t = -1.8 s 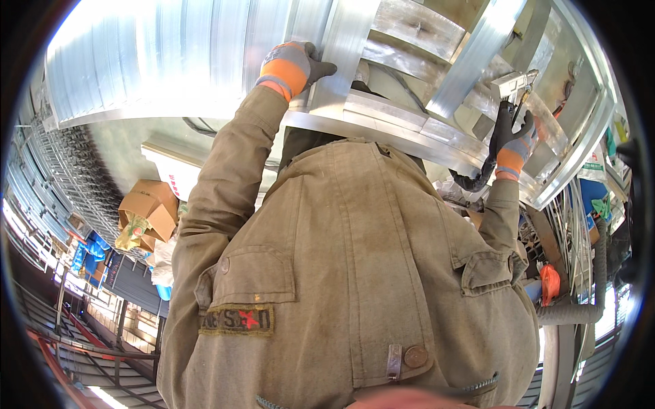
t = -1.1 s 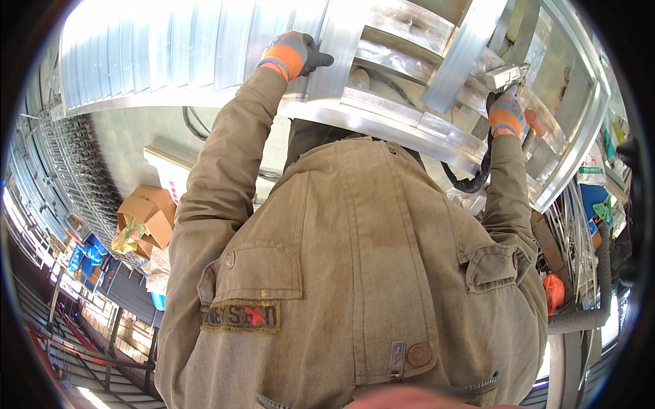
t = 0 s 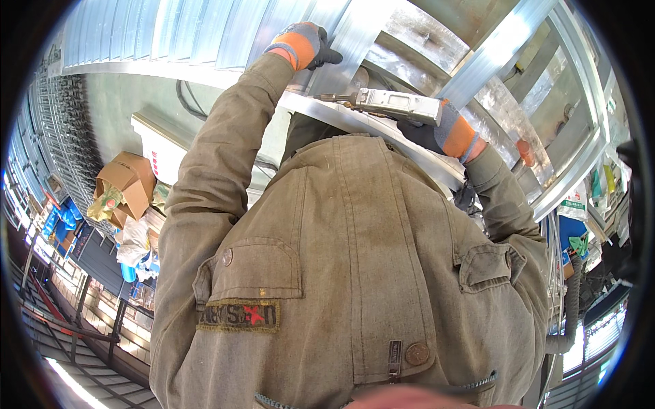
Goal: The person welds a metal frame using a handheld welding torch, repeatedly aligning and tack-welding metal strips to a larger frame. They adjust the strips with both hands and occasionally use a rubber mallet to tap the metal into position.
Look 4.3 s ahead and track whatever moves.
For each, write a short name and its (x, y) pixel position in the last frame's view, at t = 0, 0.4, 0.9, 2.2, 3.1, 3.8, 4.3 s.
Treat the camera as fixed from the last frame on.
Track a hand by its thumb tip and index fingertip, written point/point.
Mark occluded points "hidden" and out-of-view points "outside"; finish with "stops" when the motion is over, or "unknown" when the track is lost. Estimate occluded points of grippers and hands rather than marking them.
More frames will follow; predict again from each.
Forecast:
handheld welding torch with black cable: (401, 104) (397, 104) (395, 104) (401, 104) (408, 107) (537, 139) (526, 124)
left hand: (339, 58)/(320, 55) (339, 59)/(320, 54) (338, 59)/(318, 53) (337, 59)/(318, 54) (335, 58)/(316, 53) (333, 54)/(313, 51) (328, 51)/(310, 47)
right hand: (408, 127)/(396, 111) (405, 125)/(393, 110) (404, 126)/(393, 111) (411, 126)/(402, 111) (415, 127)/(410, 114) (516, 137)/(525, 130) (507, 117)/(522, 123)

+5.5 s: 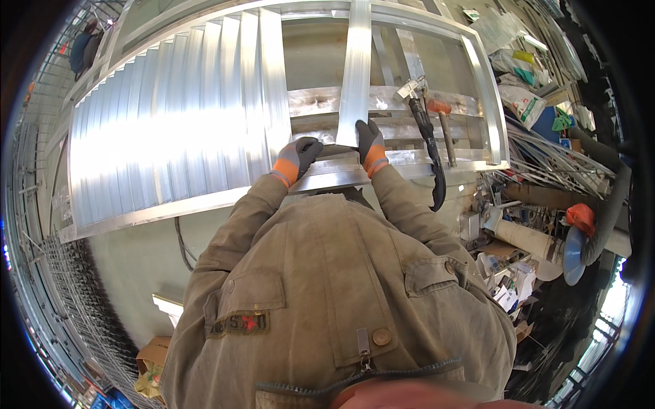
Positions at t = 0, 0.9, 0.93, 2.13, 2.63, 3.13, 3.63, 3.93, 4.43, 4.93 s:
long aluminum strip: (356, 70) (305, 85) (305, 85) (303, 84) (302, 84) (302, 83) (306, 94) (308, 102) (307, 107) (304, 110)
left hand: (320, 146)/(317, 146) (310, 143)/(306, 148) (310, 143)/(305, 148) (306, 141)/(303, 148) (305, 139)/(302, 148) (305, 140)/(302, 144) (311, 140)/(303, 141) (314, 137)/(305, 141) (311, 144)/(305, 149) (306, 148)/(291, 151)
right hand: (358, 123)/(356, 120) (322, 152)/(324, 145) (322, 152)/(323, 144) (318, 150)/(320, 142) (317, 150)/(319, 143) (316, 150)/(320, 143) (326, 152)/(324, 150) (330, 160)/(332, 161) (326, 169)/(328, 165) (321, 171)/(327, 168)

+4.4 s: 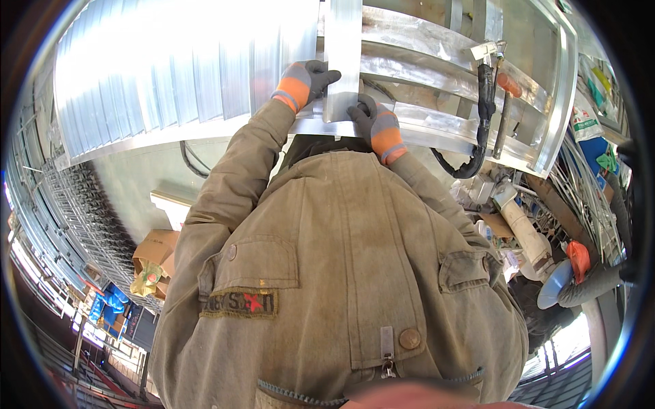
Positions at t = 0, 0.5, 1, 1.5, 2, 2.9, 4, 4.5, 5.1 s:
long aluminum strip: (344, 31) (339, 18) (334, 9) (337, 10) (336, 9) outside outside outside outside
orange-headed rubber mallet: (507, 99) (507, 99) (507, 99) (507, 99) (507, 99) (507, 99) (506, 96) outside outside
left hand: (338, 76)/(330, 76) (332, 77)/(312, 73) (325, 77)/(312, 75) (328, 76)/(310, 75) (329, 76)/(307, 73) (329, 72)/(307, 65) (326, 72)/(303, 67) (328, 73)/(308, 69) (327, 76)/(309, 72)
right hand: (350, 110)/(354, 103) (343, 109)/(352, 105) (338, 108)/(349, 105) (337, 109)/(345, 110) (337, 107)/(344, 109) (357, 86)/(358, 85) (497, 113)/(497, 116) outside unknown

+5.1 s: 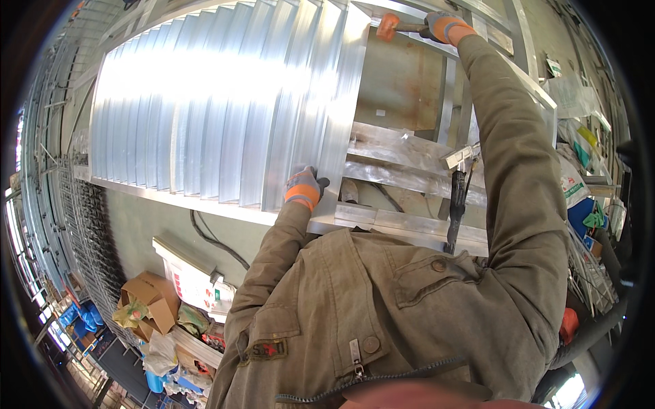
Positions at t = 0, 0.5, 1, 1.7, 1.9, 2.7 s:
long aluminum strip: (345, 102) (347, 104) (346, 109) (373, 158) stops
orange-headed rubber mallet: (401, 27) (400, 23) (406, 14) (508, 176) (500, 190) (495, 187)
right hand: (421, 32)/(433, 28) (423, 31)/(434, 30) (413, 25)/(417, 41) (502, 194)/(503, 197) (496, 209)/(496, 212) (449, 186)/(467, 178)

